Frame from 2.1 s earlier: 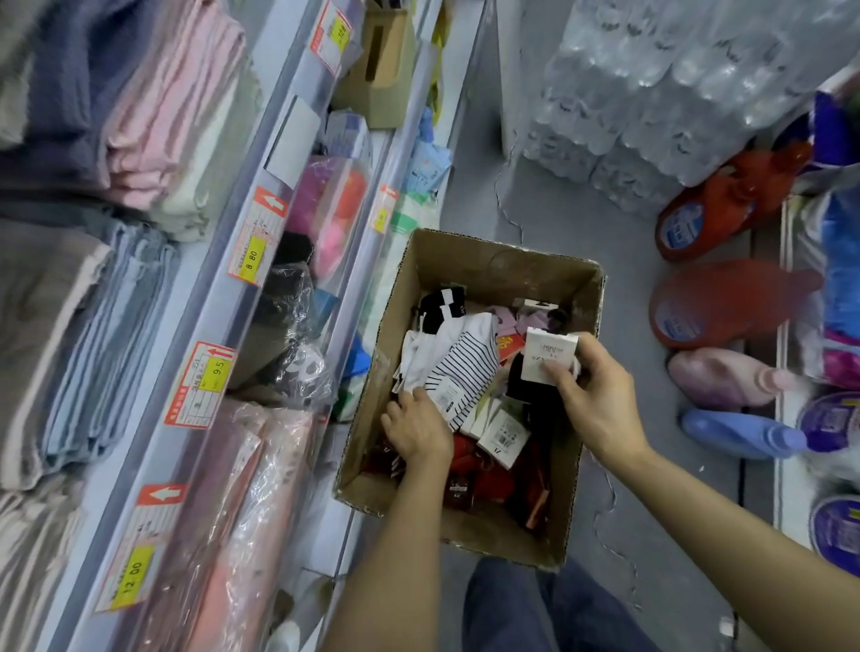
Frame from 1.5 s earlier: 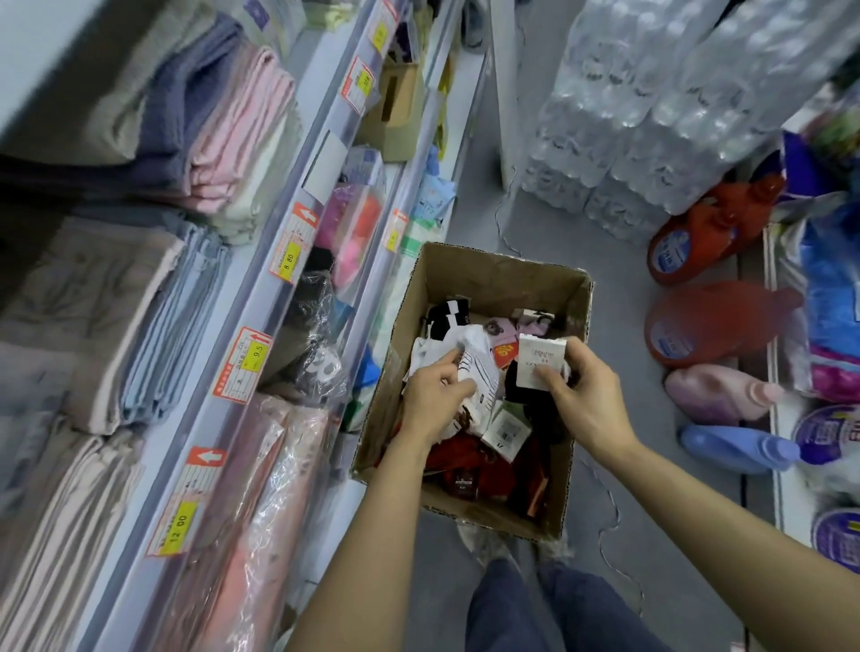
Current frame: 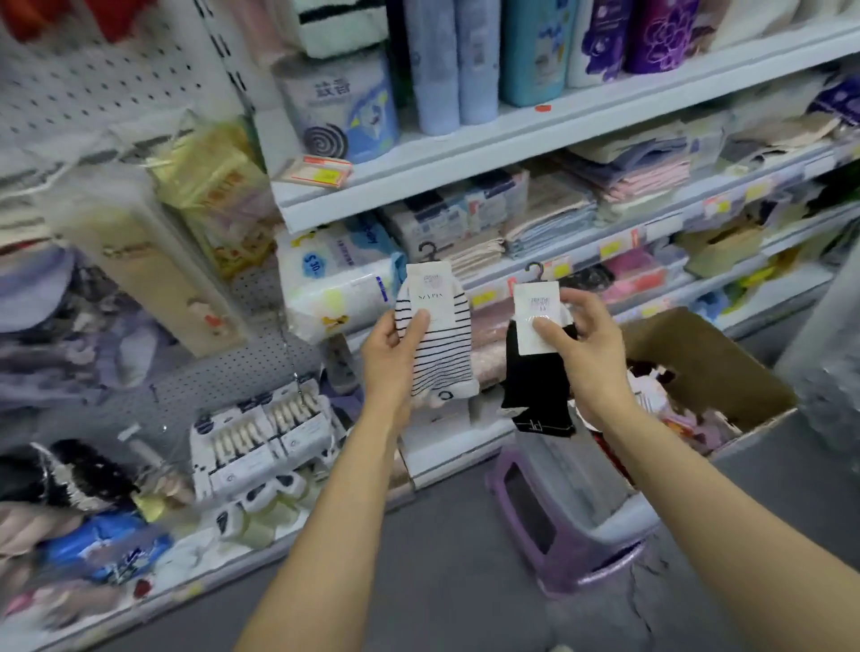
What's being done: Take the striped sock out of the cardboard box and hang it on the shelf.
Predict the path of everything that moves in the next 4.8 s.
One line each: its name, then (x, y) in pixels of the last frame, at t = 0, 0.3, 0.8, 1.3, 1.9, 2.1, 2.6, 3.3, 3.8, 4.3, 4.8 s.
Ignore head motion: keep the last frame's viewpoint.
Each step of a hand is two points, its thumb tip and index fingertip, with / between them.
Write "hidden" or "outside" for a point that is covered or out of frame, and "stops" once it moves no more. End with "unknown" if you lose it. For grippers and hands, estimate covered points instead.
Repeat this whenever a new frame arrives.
black ankle socks: (540, 370) (374, 392) (82, 405) outside outside outside outside outside stops
black-and-white striped socks: (437, 343) (240, 390) outside outside outside outside outside outside outside outside outside
left hand: (424, 316)/(424, 307) (226, 358)/(223, 347) outside outside outside outside outside outside outside outside outside
right hand: (536, 321)/(549, 295) (342, 352)/(352, 319) outside outside outside outside outside outside outside outside outside

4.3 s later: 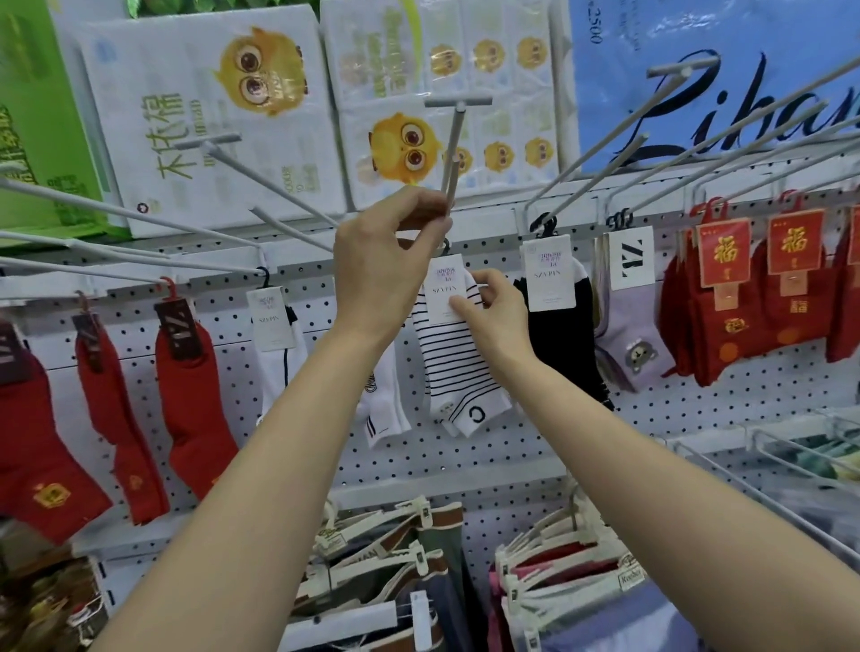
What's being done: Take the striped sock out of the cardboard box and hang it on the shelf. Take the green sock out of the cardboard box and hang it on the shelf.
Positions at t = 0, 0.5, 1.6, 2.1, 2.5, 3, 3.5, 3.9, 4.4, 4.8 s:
left hand: (444, 215)/(446, 203) (428, 267)/(426, 243) outside outside unknown
right hand: (454, 300)/(456, 286) (460, 303)/(476, 271) outside unknown

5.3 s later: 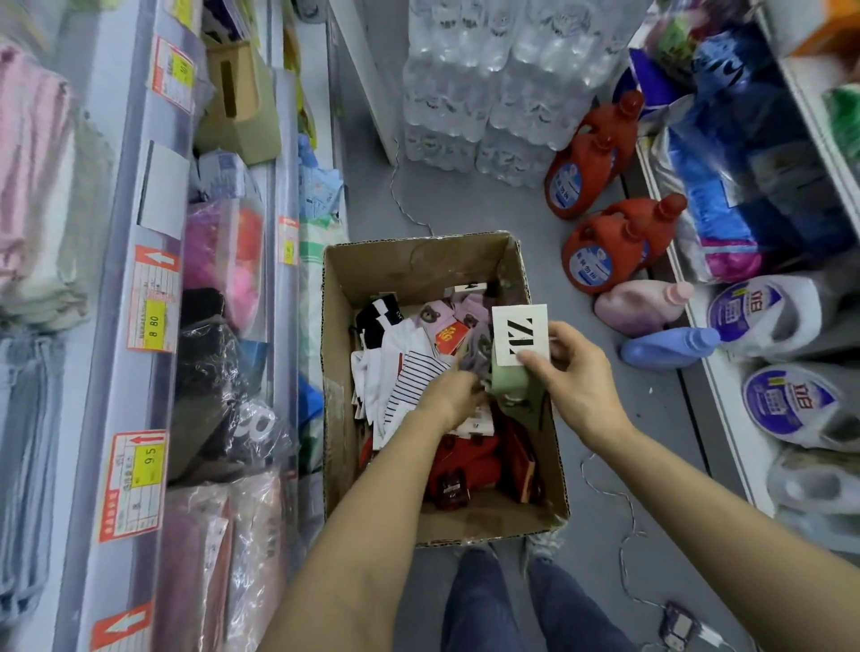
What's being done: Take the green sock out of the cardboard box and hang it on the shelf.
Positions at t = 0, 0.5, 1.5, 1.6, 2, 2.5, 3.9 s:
green bear socks: (517, 370) (493, 364) outside outside hidden hidden hidden
lilac bear socks: (474, 356) (430, 401) hidden hidden hidden hidden hidden
left hand: (481, 393)/(479, 385) (401, 353)/(394, 347) unknown
right hand: (523, 353)/(525, 332) (498, 356)/(505, 304) unknown

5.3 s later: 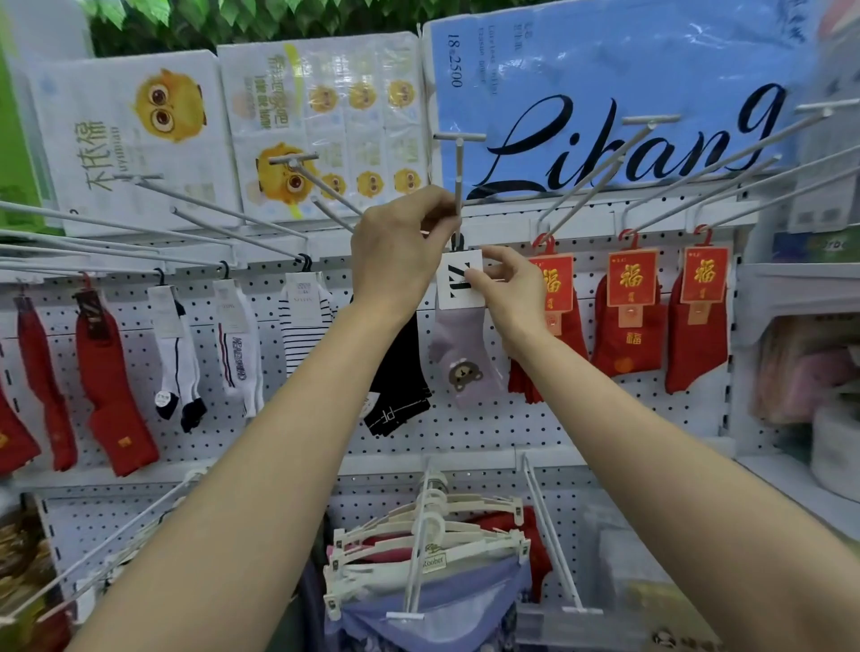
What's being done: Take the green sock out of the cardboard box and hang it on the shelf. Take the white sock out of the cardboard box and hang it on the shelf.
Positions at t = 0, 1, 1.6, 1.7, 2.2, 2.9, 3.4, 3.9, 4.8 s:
left hand: (456, 213)/(455, 207) (451, 488)/(448, 459) outside outside outside outside outside outside unknown
right hand: (468, 269)/(478, 249) (588, 508)/(591, 478) outside outside unknown

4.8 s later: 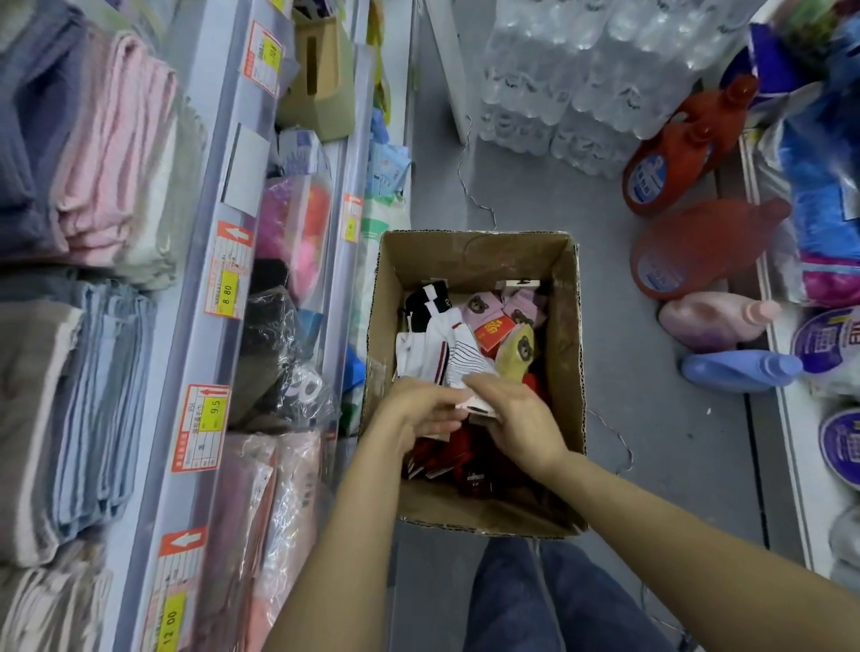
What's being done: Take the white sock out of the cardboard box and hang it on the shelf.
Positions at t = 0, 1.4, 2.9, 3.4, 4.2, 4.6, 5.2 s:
black-and-white striped socks: (469, 363) (495, 356) hidden hidden hidden hidden hidden
white socks with red and black stripe: (433, 350) (421, 377) hidden hidden hidden hidden hidden
left hand: (468, 395)/(461, 397) (403, 404)/(385, 365) unknown
right hand: (482, 418)/(467, 380) (510, 349)/(517, 302) unknown

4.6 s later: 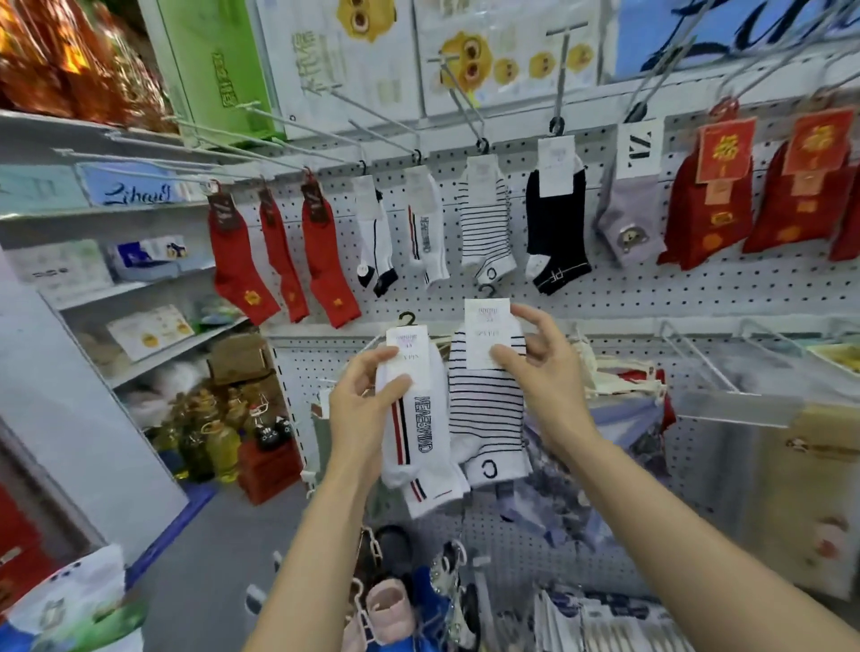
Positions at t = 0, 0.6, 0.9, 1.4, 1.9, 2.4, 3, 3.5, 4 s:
black-and-white striped socks: (486, 397) (484, 227) (480, 216) (483, 209) stops
white socks with red and black stripe: (417, 423) (419, 358) (418, 338) (421, 286) (420, 231) stops
left hand: (408, 376)/(399, 350) (411, 313)/(401, 288) (411, 299)/(402, 274) (411, 252)/(396, 228) (384, 132)/(373, 120) (381, 132)/(381, 130) (363, 217)/(361, 207) (381, 337)/(381, 325) (490, 576)/(492, 558)
right hand: (497, 350)/(507, 313) (490, 190)/(501, 153) (483, 181)/(494, 145) (441, 206)/(443, 195) (421, 187)/(426, 165) (418, 189)/(425, 168) (407, 214)/(416, 201) (442, 335)/(450, 321) (578, 643)/(585, 629)

